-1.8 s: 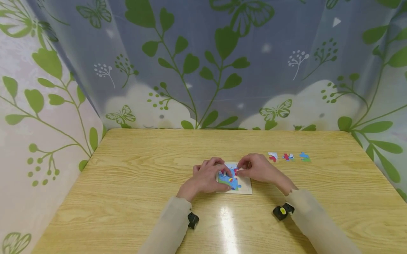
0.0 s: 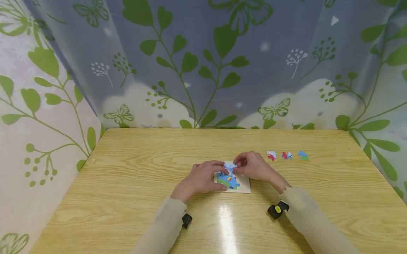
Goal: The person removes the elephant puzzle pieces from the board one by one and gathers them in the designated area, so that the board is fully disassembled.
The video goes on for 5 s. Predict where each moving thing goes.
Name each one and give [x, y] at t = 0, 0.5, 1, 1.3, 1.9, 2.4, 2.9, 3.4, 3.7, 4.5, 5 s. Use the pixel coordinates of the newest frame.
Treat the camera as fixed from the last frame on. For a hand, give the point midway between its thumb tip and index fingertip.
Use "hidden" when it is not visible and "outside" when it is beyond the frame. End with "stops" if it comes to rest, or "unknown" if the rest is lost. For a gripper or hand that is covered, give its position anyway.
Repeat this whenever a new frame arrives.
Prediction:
pale blue puzzle piece with red tabs: [230, 166] [230, 166] [230, 166] [230, 166] [230, 165] [230, 166] [241, 167] [254, 169] [260, 170] [272, 170] [275, 170]
right hand: [232, 166] [232, 166] [232, 165] [232, 165] [233, 163] [235, 163] [244, 164] [256, 165] [262, 165] [274, 166] [276, 165]

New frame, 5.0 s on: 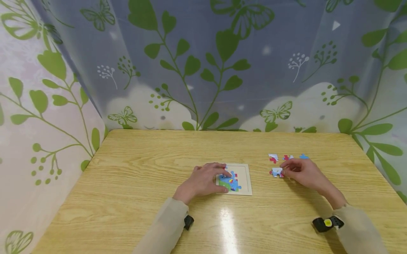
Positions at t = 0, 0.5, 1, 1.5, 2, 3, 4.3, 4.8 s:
right hand: [277, 168] [276, 168] [276, 167] [272, 166] [257, 169] [236, 171] [231, 174] [232, 172]

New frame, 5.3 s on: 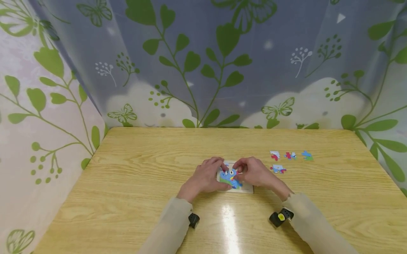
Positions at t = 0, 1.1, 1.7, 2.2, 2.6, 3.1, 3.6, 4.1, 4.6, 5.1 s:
blue puzzle piece with cartoon eye: [233, 174] [233, 173] [233, 174] [233, 174] [232, 174] [233, 173] [233, 174] [240, 173] [262, 174] [279, 174]
right hand: [233, 172] [233, 172] [233, 171] [233, 171] [232, 171] [233, 171] [234, 169] [241, 167] [260, 167] [277, 168]

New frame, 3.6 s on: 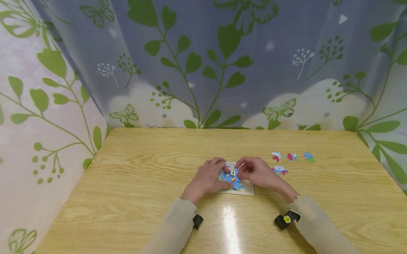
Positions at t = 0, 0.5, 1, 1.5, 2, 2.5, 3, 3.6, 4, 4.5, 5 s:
blue puzzle piece with cartoon eye: [234, 175] [241, 174] [263, 175] [281, 176] [293, 174] [297, 173] stops
right hand: [236, 170] [242, 168] [262, 168] [279, 169] [292, 167] [294, 164] [294, 164] [293, 164] [286, 165] [272, 171] [259, 175]

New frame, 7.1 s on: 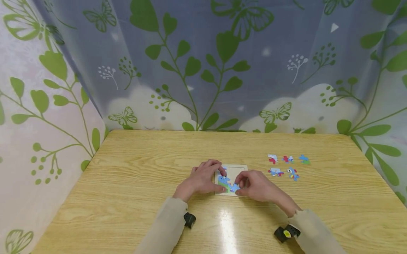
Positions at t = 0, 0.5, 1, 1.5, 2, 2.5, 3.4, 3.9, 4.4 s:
blue and green puzzle piece with dark spot: [233, 188] [233, 188] [234, 187] [245, 185] [262, 181] [277, 179] [302, 177] [309, 175] [307, 175]
right hand: [235, 186] [235, 186] [237, 183] [248, 180] [263, 175] [278, 173] [302, 171] [309, 169] [307, 169]

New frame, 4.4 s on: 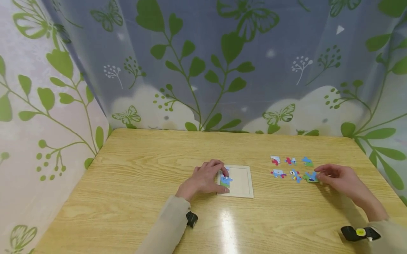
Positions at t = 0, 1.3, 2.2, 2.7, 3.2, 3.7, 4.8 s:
right hand: [310, 171] [303, 169] [273, 170] [257, 171] [246, 171] [235, 171] [228, 172]

